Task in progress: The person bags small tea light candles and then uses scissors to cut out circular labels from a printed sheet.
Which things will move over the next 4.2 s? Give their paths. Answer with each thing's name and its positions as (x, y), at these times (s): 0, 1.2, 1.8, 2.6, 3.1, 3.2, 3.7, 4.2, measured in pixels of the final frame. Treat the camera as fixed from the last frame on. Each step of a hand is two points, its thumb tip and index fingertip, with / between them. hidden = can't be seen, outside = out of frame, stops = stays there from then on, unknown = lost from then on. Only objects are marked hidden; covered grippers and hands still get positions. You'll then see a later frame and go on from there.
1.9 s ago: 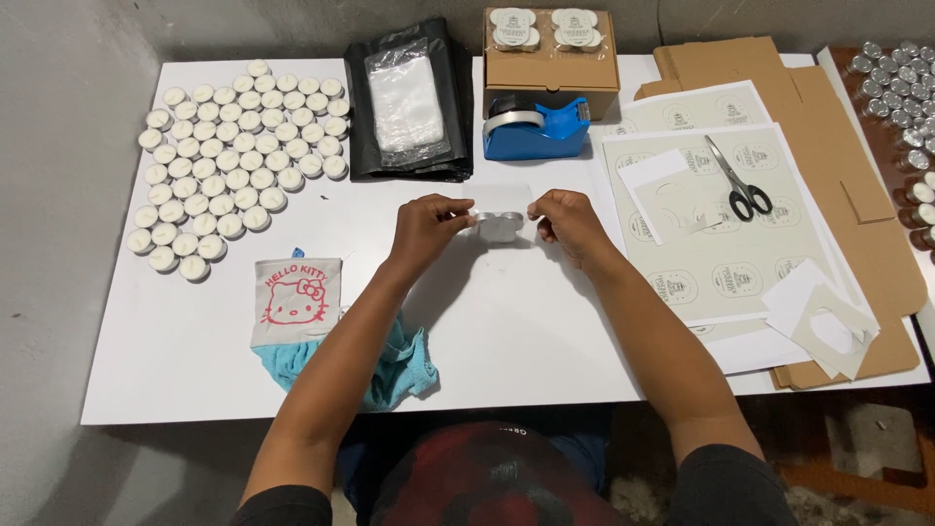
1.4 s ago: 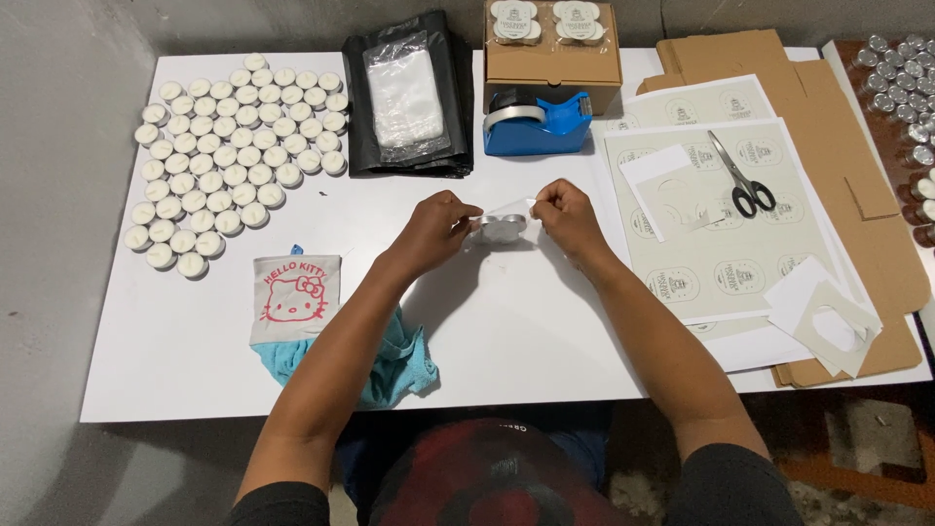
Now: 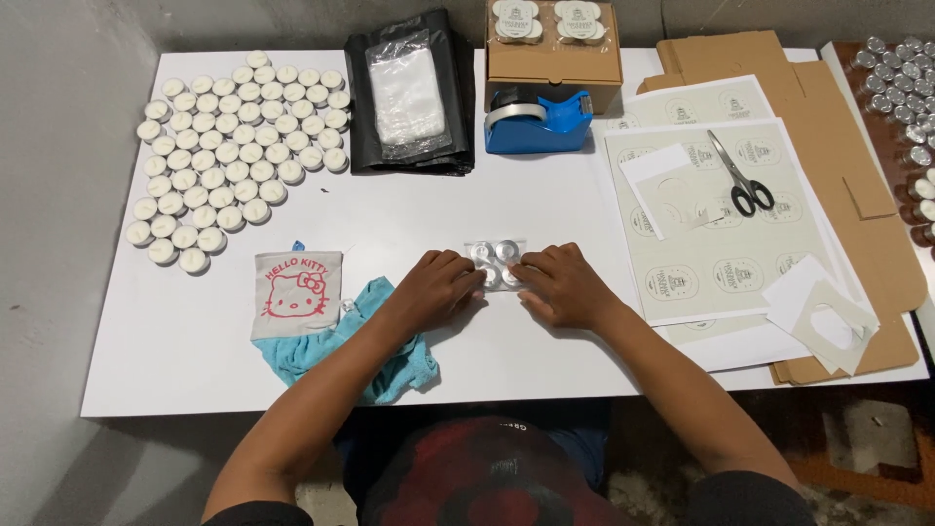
left hand: (475, 292)/(481, 278) (484, 280)/(480, 268) (485, 281)/(481, 259) (484, 279)/(481, 259) (483, 279)/(484, 261) (485, 280)/(485, 263) (478, 282)/(484, 268) (483, 278)/(485, 271)
right hand: (519, 297)/(513, 274) (526, 276)/(528, 272) (527, 275)/(527, 270) (514, 280)/(508, 273) (515, 279)/(510, 270) stops

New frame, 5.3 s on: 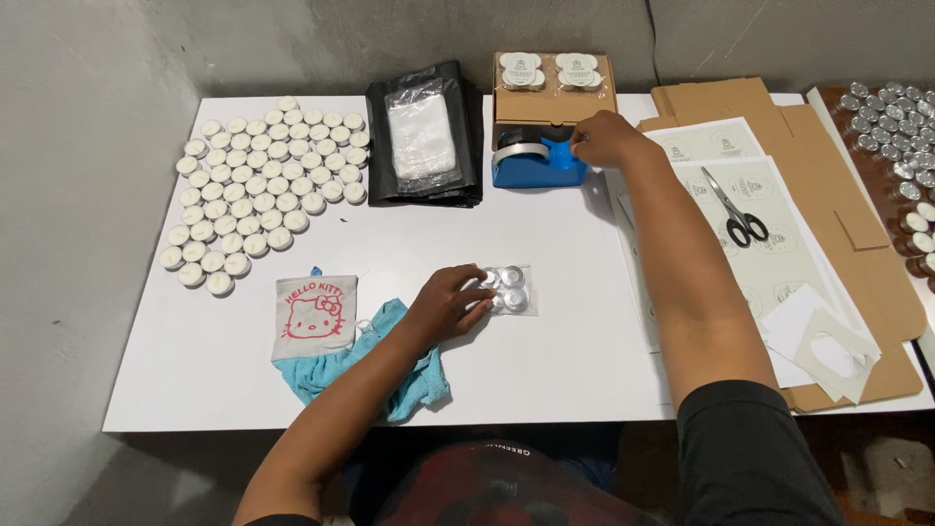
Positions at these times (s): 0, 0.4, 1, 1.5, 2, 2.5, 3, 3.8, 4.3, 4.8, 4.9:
strip of clear tape: hidden hidden hidden hidden hidden (591, 146) (601, 156) (525, 269) (504, 274) (491, 258) (489, 259)
right hand: (575, 150)/(575, 149) (584, 145)/(582, 147) (589, 144)/(587, 145) (590, 144)/(587, 143) (592, 145)/(592, 143) (592, 144)/(591, 145) (608, 145)/(603, 149) (531, 266)/(525, 260) (507, 275)/(507, 276) (506, 273)/(489, 261) (506, 277)/(488, 263)

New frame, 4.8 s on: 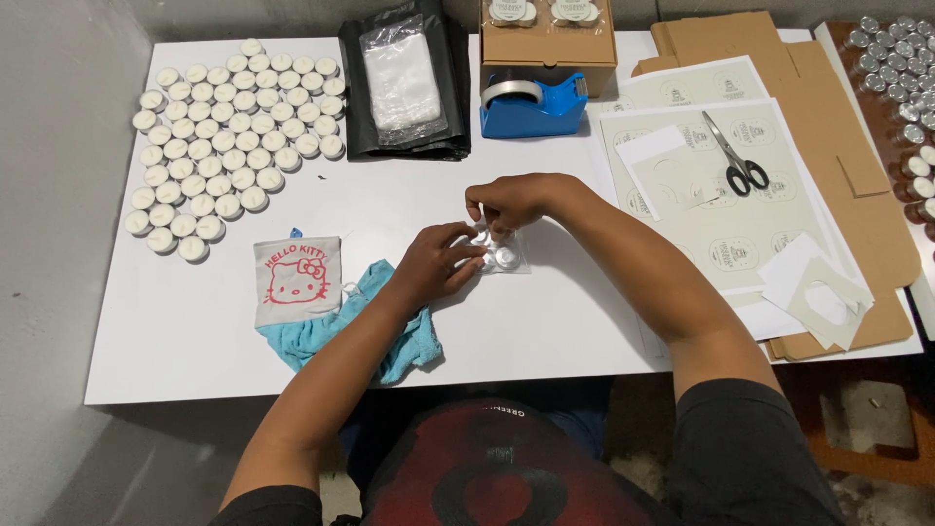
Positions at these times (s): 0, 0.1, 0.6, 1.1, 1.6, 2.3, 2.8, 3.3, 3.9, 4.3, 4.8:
clear bag of tea light candles: (495, 251) (495, 251) (495, 253) (496, 252) (497, 249) (496, 251) (494, 248) (495, 249) (495, 244) (491, 226) (491, 228)
left hand: (480, 260)/(485, 253) (482, 260)/(487, 253) (479, 260)/(487, 252) (479, 260)/(485, 254) (480, 261)/(483, 255) (480, 260)/(483, 254) (479, 261)/(484, 253) (479, 265)/(484, 253) (475, 259)/(479, 240) (473, 235)/(471, 225) (474, 221)/(473, 221)
right hand: (498, 230)/(480, 218) (498, 234)/(478, 221) (498, 237)/(479, 222) (496, 242)/(484, 225) (494, 240)/(489, 210) (491, 239)/(489, 237) (508, 286)/(489, 241) (505, 277)/(488, 240) (513, 251)/(495, 234) (512, 239)/(502, 216) (514, 245)/(498, 209)

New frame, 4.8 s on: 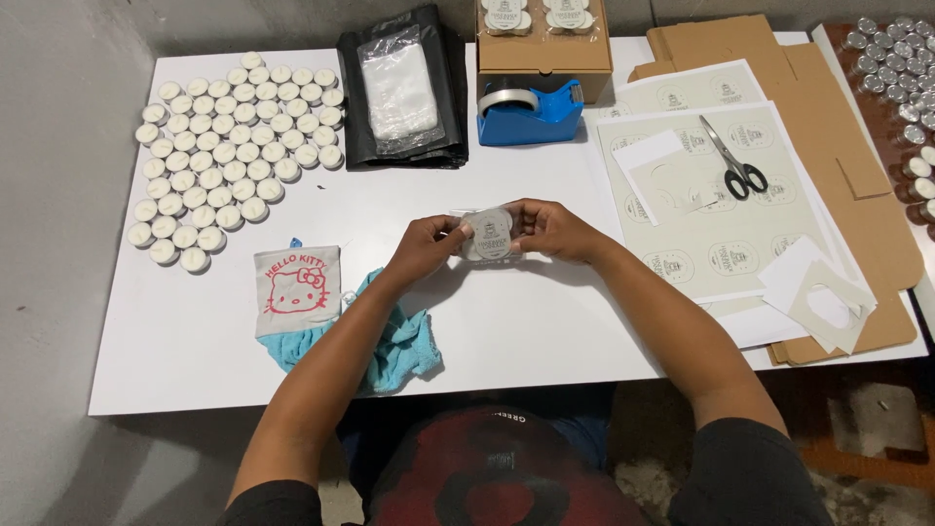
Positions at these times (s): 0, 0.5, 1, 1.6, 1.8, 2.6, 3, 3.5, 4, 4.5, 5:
clear bag of tea light candles: (488, 234) (488, 235) (487, 230) (489, 228) (491, 227) (489, 223) (510, 170) (528, 59) (511, 49) (507, 55) (503, 53)
left hand: (471, 228)/(471, 227) (476, 230)/(474, 226) (474, 225)/(472, 225) (473, 221)/(471, 222) (473, 222)/(471, 223) (468, 230)/(465, 226) (439, 305)/(435, 284) (435, 332)/(428, 309) stops
right hand: (511, 250)/(494, 215) (513, 253)/(497, 210) (511, 242)/(506, 216) (511, 238)/(508, 214) (513, 236)/(510, 215) (510, 219)/(511, 220) (531, 171)/(532, 173) (558, 69)/(557, 71) (534, 47)/(546, 44) (533, 58)/(538, 52) (529, 58)/(534, 53)

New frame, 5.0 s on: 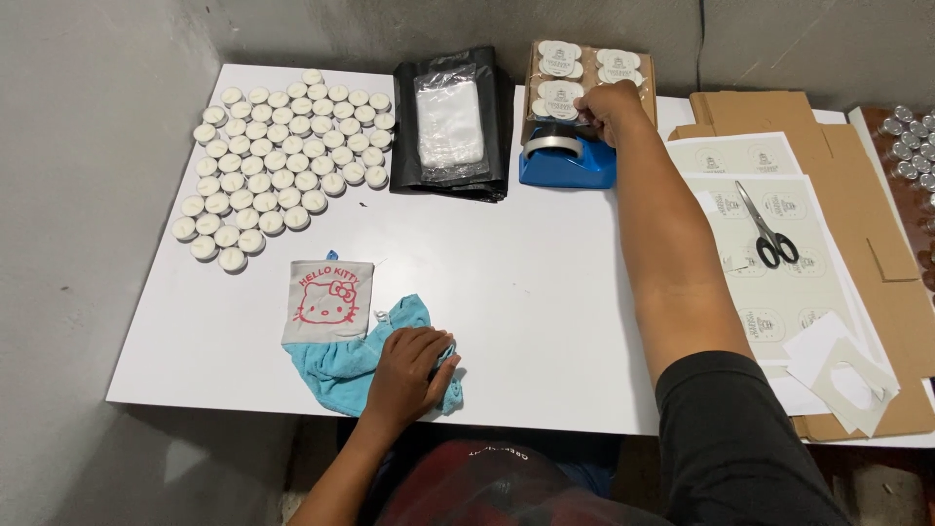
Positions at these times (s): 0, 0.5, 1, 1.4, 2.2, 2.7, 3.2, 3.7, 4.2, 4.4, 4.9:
black-handled scissors: (765, 232) (765, 232) (765, 232) (765, 232) (765, 232) (765, 232) (765, 232) (763, 234) (754, 241) (757, 236) (769, 254)
left hand: (457, 358)/(451, 341) (456, 358)/(450, 341) (453, 359)/(451, 342) (454, 356)/(448, 341) (455, 357)/(451, 340) (475, 363)/(473, 332) (590, 334)/(577, 320) (639, 292)/(623, 276) (668, 286)/(637, 253) (663, 283)/(632, 249) (659, 247)/(631, 226)
right hand: (578, 107)/(583, 103) (586, 99)/(609, 95) (607, 118)/(611, 124) (611, 184)/(617, 174) (582, 353)/(599, 320) (599, 376)/(608, 350) (769, 289)/(785, 267) (760, 252)/(776, 240) (765, 259)/(774, 248) (757, 258)/(773, 241) (764, 276)/(782, 266)

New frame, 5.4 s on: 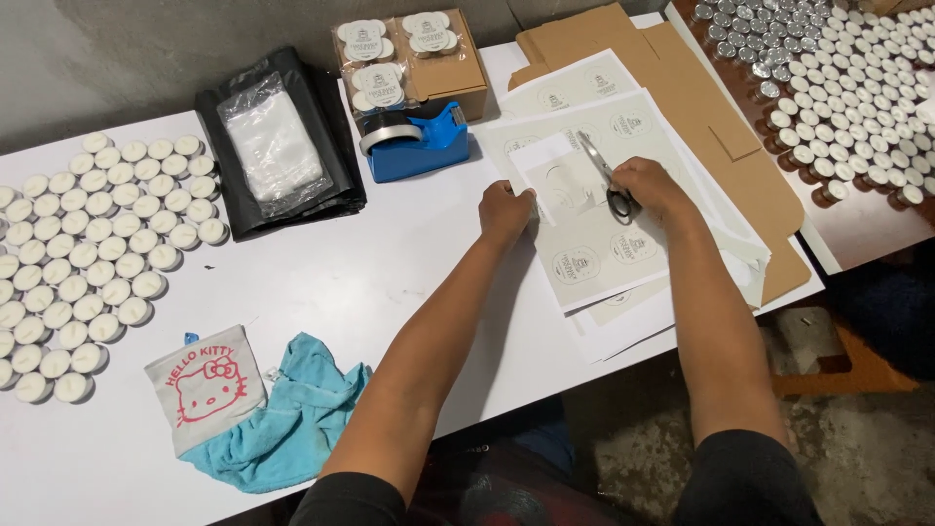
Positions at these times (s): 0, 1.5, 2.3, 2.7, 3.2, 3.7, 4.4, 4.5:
black-handled scissors: (609, 181) (613, 195) (625, 189) (592, 241) (511, 284) (438, 315) (426, 274) (424, 274)
printed sheet of nine labels: (593, 203) (529, 194) (349, 278) (265, 274) (241, 296) (237, 313) (247, 287) (243, 284)
left hand: (528, 194)/(513, 192) (456, 186)/(456, 178) (292, 319)/(295, 309) (248, 362)/(239, 351) (250, 386)/(236, 377) (265, 405)/(245, 395) (342, 333)/(329, 328) (350, 329)/(340, 325)
right hand: (610, 186)/(612, 181) (620, 216)/(611, 173) (628, 204)/(610, 183) (580, 258)/(562, 259) (494, 295)/(483, 298) (414, 336)/(415, 339) (403, 292)/(404, 293) (398, 289)/(401, 294)

